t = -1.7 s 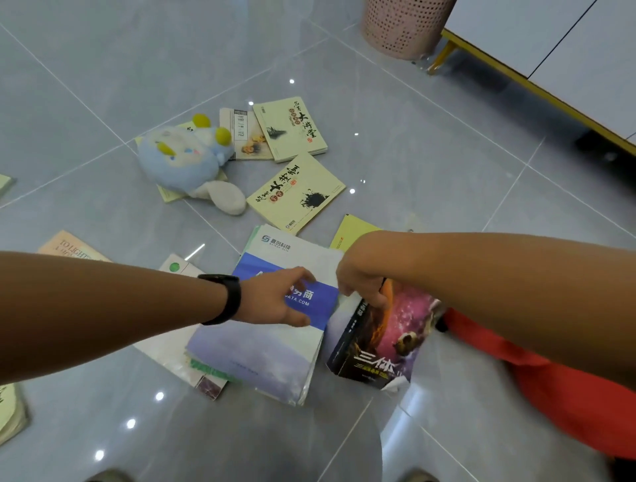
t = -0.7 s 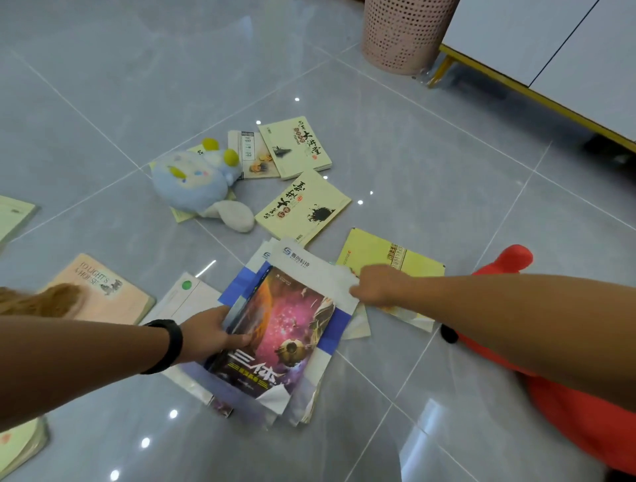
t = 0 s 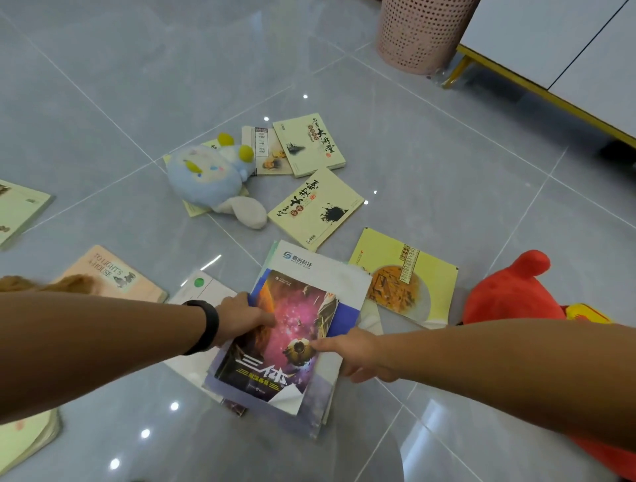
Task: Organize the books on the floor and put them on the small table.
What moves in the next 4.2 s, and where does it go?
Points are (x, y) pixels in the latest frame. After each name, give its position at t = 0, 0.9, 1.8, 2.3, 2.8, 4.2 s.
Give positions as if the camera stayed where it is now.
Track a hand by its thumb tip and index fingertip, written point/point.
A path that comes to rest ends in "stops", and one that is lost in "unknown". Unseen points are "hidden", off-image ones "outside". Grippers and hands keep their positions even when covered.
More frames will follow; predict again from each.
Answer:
dark Three-Body novel with pink cover art: (281, 340) outside hidden hidden hidden hidden
stack of blue and white booklets: (293, 333) outside hidden hidden hidden hidden
left hand: (277, 325)/(261, 310) outside/(295, 475) unknown
right hand: (311, 343)/(337, 346) outside unknown

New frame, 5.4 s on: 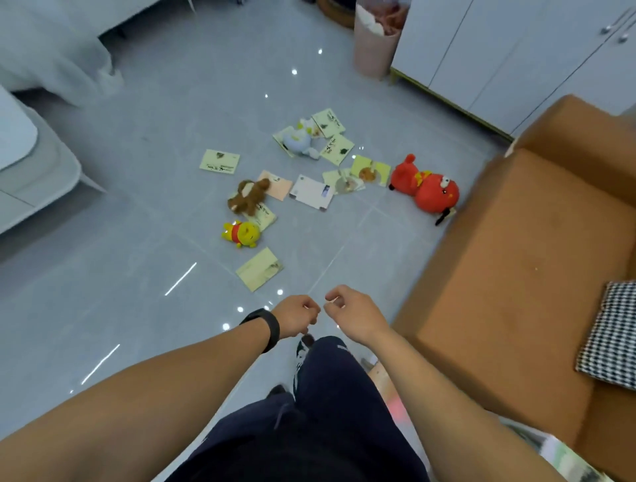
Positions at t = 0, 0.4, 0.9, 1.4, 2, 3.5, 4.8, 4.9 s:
white book with brown spine and blue picture: (312, 192) (312, 192) (312, 192) (312, 192) (312, 192) (320, 164) (318, 175) (318, 176)
yellow-green book with orange round picture: (370, 172) (370, 172) (370, 172) (370, 172) (370, 172) (368, 172) (325, 172) (328, 175)
left hand: (314, 310)/(319, 313) (317, 212)/(323, 215) (319, 156)/(324, 160) (333, 116)/(337, 119) (314, 178)/(319, 173) (317, 174)/(320, 169) (319, 160)/(321, 161) (320, 164)/(323, 167)
right hand: (328, 303)/(327, 298) (342, 204)/(338, 204) (342, 138)/(340, 141) (354, 114)/(350, 118) (343, 174)/(337, 173) (348, 158)/(347, 155) (332, 166)/(334, 166) (338, 169)/(337, 165)

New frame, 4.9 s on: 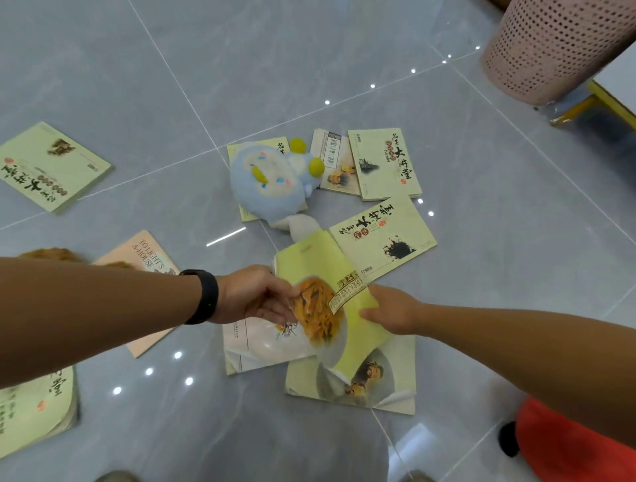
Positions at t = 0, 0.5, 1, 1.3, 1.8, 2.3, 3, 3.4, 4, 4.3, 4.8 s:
white book with brown spine and blue picture: (268, 338) (268, 311) (256, 358) (245, 368) (267, 393) (280, 391) (278, 386) (272, 382) (276, 389) (278, 393) (281, 400)
yellow-green book with orange round picture: (328, 303) (302, 341) (303, 343) (292, 343) (271, 327) (253, 323) (262, 322) (267, 319) (294, 361) (276, 382) (276, 382)
pale book with grey circle and two figures: (354, 373) (354, 373) (354, 373) (354, 373) (354, 373) (354, 373) (372, 370) (408, 331) (388, 330) (362, 354) (352, 360)
pale green book with ink splash: (386, 237) (386, 237) (381, 236) (379, 231) (358, 297) (306, 327) (304, 327) (299, 317) (275, 334) (280, 329) (258, 302)
left hand: (298, 294)/(305, 303) (278, 296)/(280, 264) (272, 337)/(260, 308) (258, 334)/(264, 307) (228, 332)/(249, 309) (281, 320)/(249, 302) (292, 329)/(253, 289) (281, 322)/(256, 287) (244, 328)/(262, 309) (255, 322)/(265, 308) (237, 285)/(249, 272)
right hand: (358, 309)/(361, 287) (322, 275)/(318, 265) (397, 293)/(383, 256) (384, 268)/(373, 250) (341, 249)/(352, 260) (345, 293)/(347, 297) (360, 321)/(355, 318) (388, 279)/(387, 288) (383, 290)/(360, 286) (346, 311)/(339, 306) (332, 331)/(333, 314)

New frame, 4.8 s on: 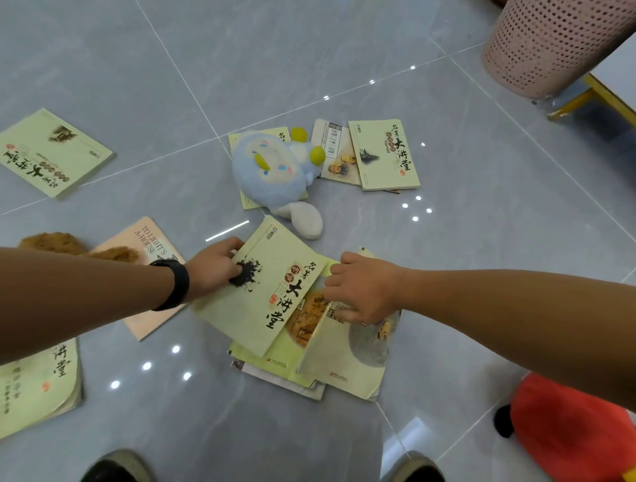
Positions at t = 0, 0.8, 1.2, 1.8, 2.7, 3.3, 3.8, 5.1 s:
yellow-green book with orange round picture: (288, 338) (288, 338) (289, 314) (287, 316) hidden hidden hidden hidden
pale book with grey circle and two figures: (353, 338) (331, 305) (311, 337) (316, 346) hidden hidden hidden hidden
pale green book with ink splash: (260, 284) (282, 302) (273, 330) (283, 336) (298, 256) outside hidden hidden
left hand: (239, 269)/(251, 257) (271, 283)/(262, 279) (276, 311)/(258, 290) (282, 312)/(281, 307) (285, 268)/(281, 248) (290, 470)/(282, 469) unknown
right hand: (333, 314)/(334, 299) (358, 287)/(371, 266) (327, 290)/(346, 272) (320, 314)/(318, 303) (313, 259)/(312, 244) outside unknown

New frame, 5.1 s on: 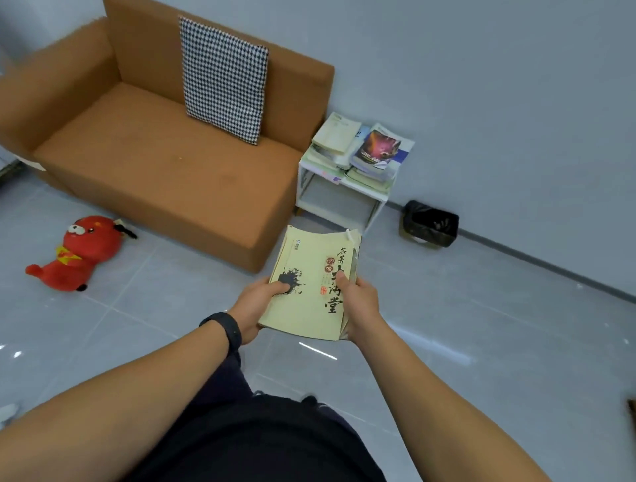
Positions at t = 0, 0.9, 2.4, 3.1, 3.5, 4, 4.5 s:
pale green book with ink splash: (310, 284) (368, 197) (338, 121) (338, 121) hidden hidden hidden
left hand: (287, 289)/(291, 283) (365, 173)/(368, 167) (342, 122)/(346, 125) (258, 298)/(263, 297) (185, 356)/(194, 354) (13, 386)/(31, 379) outside
right hand: (339, 278)/(332, 276) (402, 154)/(399, 156) (344, 119)/(340, 123) (272, 270)/(270, 274) (172, 334)/(172, 340) outside outside

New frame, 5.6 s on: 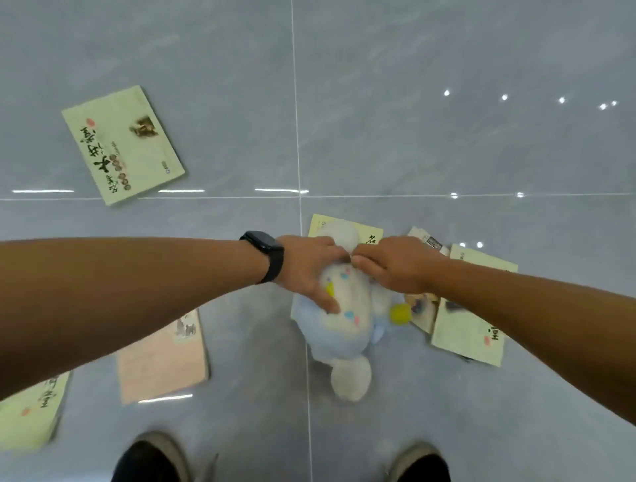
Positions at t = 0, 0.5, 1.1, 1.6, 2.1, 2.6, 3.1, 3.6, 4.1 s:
light blue plush toy: (343, 308) (330, 452) stops
pale green book with dark mountain picture: (343, 244) (329, 306) (325, 315) (286, 238) (289, 259) (298, 267) (303, 262) (342, 299) (387, 340)
pale green Hamlet book: (475, 306) (475, 306) (475, 306) (475, 306) (371, 330) (356, 331) (331, 298) (343, 266) (394, 289)
beige book with two cartoon figures: (425, 283) (425, 283) (425, 323) (409, 298) (398, 390) stops
left hand: (341, 310)/(351, 261) (300, 327)/(296, 298) (320, 316)/(308, 303) (262, 226)/(262, 221) (267, 237)/(268, 239) (286, 251)/(288, 244) (315, 300)/(314, 268) (316, 277)/(325, 283) (272, 288)/(276, 278)
right hand: (354, 259)/(356, 265) (364, 330)/(366, 324) (402, 308)/(385, 275) (393, 230)/(404, 242) (366, 328)/(366, 284) (371, 305)/(346, 300) (329, 257)/(330, 239) (363, 258)/(355, 261) (404, 290)/(433, 292)

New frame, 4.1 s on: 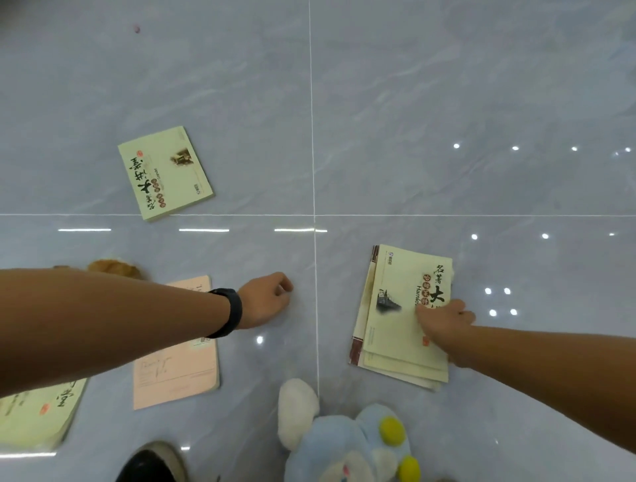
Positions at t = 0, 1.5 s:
pale green book with dark mountain picture: (402, 360) (323, 334)
pale green Hamlet book: (408, 306) (319, 278)
peach notebook: (176, 346) (235, 275)
left hand: (285, 295)/(290, 288) (287, 237)/(299, 216)
right hand: (418, 304)/(448, 308) (304, 271)/(292, 272)

